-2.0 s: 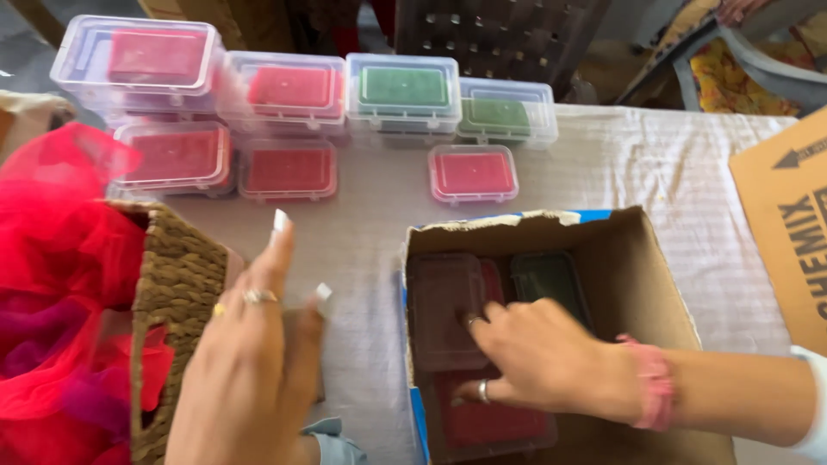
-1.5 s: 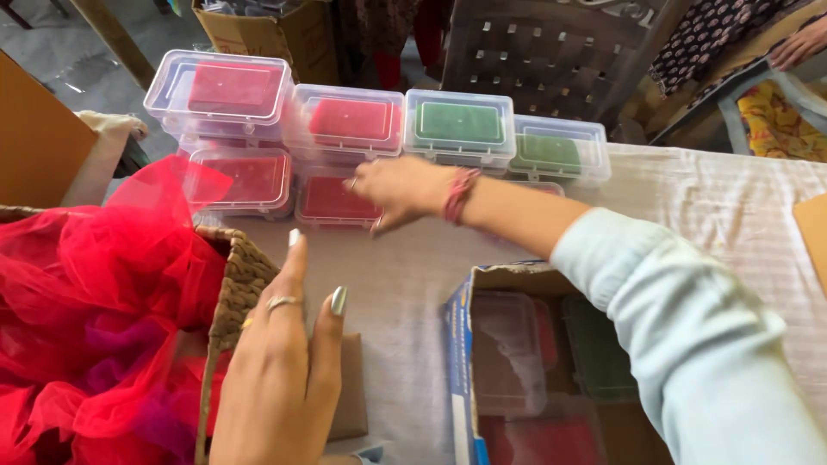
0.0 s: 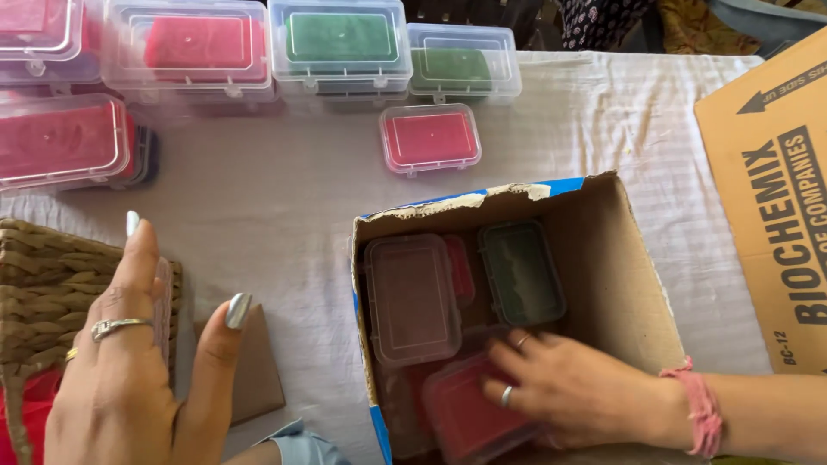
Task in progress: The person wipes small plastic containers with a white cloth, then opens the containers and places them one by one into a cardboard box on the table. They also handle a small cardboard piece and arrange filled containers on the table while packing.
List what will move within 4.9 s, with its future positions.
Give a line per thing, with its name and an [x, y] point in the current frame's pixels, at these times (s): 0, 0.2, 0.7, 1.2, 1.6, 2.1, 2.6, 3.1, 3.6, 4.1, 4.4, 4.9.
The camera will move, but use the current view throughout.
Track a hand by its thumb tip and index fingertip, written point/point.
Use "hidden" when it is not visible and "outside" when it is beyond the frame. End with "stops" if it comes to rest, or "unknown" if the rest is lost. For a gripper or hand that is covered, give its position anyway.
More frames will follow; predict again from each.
small clear container with red contents: [481, 404] [444, 407] [434, 416] [457, 408] stops
clear container with dark green contents: [461, 63] [461, 63] [461, 63] [461, 63] [500, 96] [650, 332] [539, 313] [530, 297] [526, 285] stops
clear container with bright green contents: [340, 43] [340, 43] [340, 43] [340, 43] [340, 43] [340, 43] [340, 43] [340, 43] [340, 43] [399, 26] [644, 369] [508, 347]
left hand: [232, 311]/[124, 229] [237, 313]/[128, 232] [229, 322]/[117, 241] [209, 331]/[83, 262] [208, 323]/[93, 255] [200, 335]/[76, 266] [200, 341]/[82, 270] [206, 336]/[87, 264] [219, 328]/[96, 253] [363, 358]/[303, 277] [483, 392]/[476, 328] [417, 409]/[393, 348]
right hand: [548, 441]/[494, 374] [491, 415]/[464, 378] [484, 428]/[453, 377] [474, 113]/[457, 3] [503, 115]/[527, 56] [665, 293]/[637, 201] [536, 340]/[547, 250] [554, 376]/[501, 283] [368, 113]/outside [468, 125]/outside [673, 411]/[611, 284] [567, 377]/[499, 293]

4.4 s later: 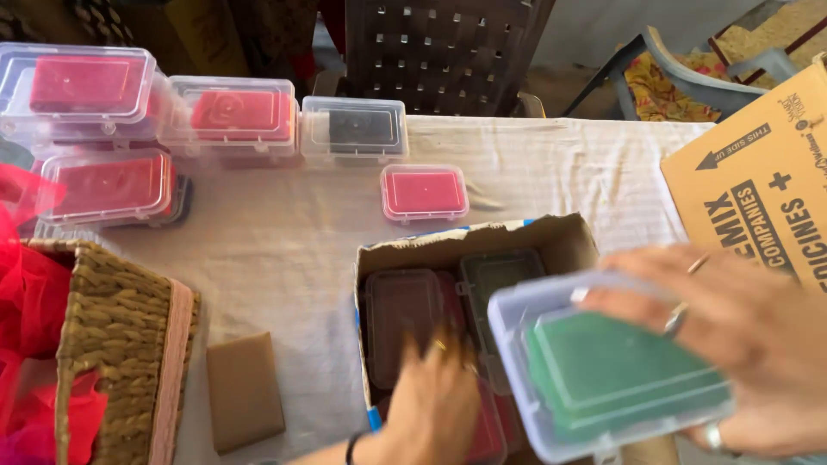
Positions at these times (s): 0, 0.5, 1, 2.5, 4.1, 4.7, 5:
clear container with bright green contents: [610, 366] [501, 359] [452, 315] [449, 307] [449, 307] hidden hidden
clear container with black contents: [354, 129] [354, 129] [354, 129] [464, 438] [478, 417] stops
clear container with red contents: [230, 111] [230, 111] [230, 111] [230, 111] [626, 357] [453, 308] [453, 308]
clear container with magenta contents: [235, 152] [235, 152] [235, 152] [235, 152] [235, 152] [235, 152] [222, 99]
left hand: [479, 413]/[474, 352] [419, 405]/[401, 348] [307, 406]/[241, 323] [315, 407]/[238, 323] [343, 392]/[280, 317] [147, 351]/[120, 315] [196, 408]/[191, 360]
right hand: [643, 416]/[583, 296] [555, 394]/[494, 309] [472, 369]/[449, 293] outside/[469, 409] [653, 461]/[646, 319] [457, 338]/[448, 240] [261, 143]/[247, 60]

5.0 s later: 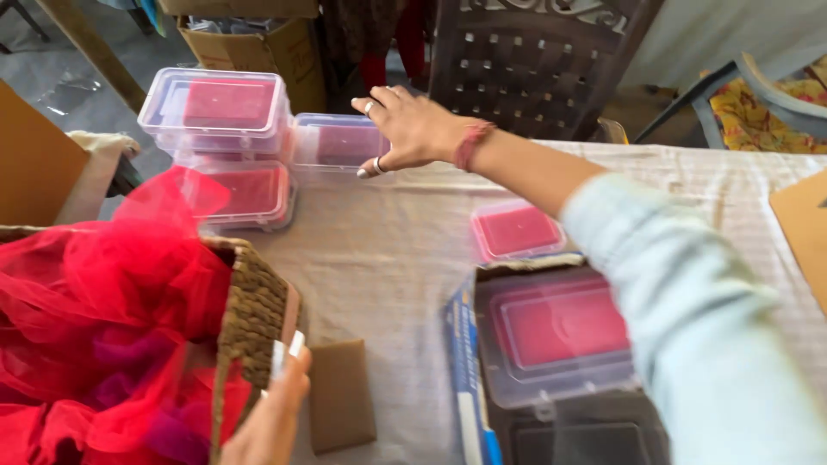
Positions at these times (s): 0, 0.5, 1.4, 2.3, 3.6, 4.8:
clear container with magenta contents: [339, 143] [444, 153] outside [558, 457] stops
clear container with pink-red contents: [215, 103] [215, 103] [215, 103] [231, 95] [753, 411] hidden
left hand: [297, 416]/[293, 371] [521, 426]/[452, 315] [446, 384]/[411, 286] [214, 420]/[251, 385] [660, 431]/[655, 336] [421, 199]/[386, 161]
right hand: [366, 181]/[360, 112] [486, 201]/[474, 124] outside/[593, 443] [275, 145]/[273, 76] outside unknown

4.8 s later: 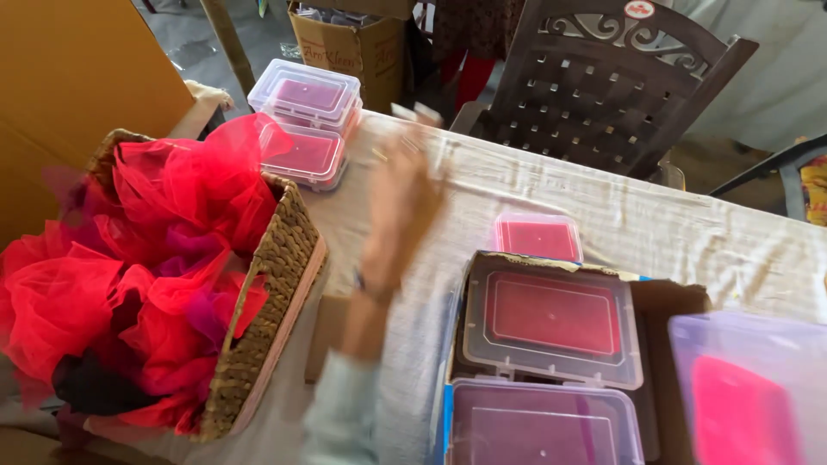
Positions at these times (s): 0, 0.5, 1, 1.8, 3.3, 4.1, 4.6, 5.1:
clear container with magenta contents: [543, 429] [543, 429] [543, 429] [543, 429] [582, 405] [537, 389] [542, 406] [589, 401]
clear container with pink-red contents: hidden [786, 352] [805, 360] outside stops
rounded clear container with pink-red contents: [300, 152] [294, 146] [590, 196] outside outside outside outside hidden
left hand: [441, 173]/[413, 134] [339, 151]/[312, 126] [526, 244]/[571, 217] [491, 424]/[529, 369] outside/[630, 323] outside/[568, 311] outside/[578, 320] outside/[639, 310]

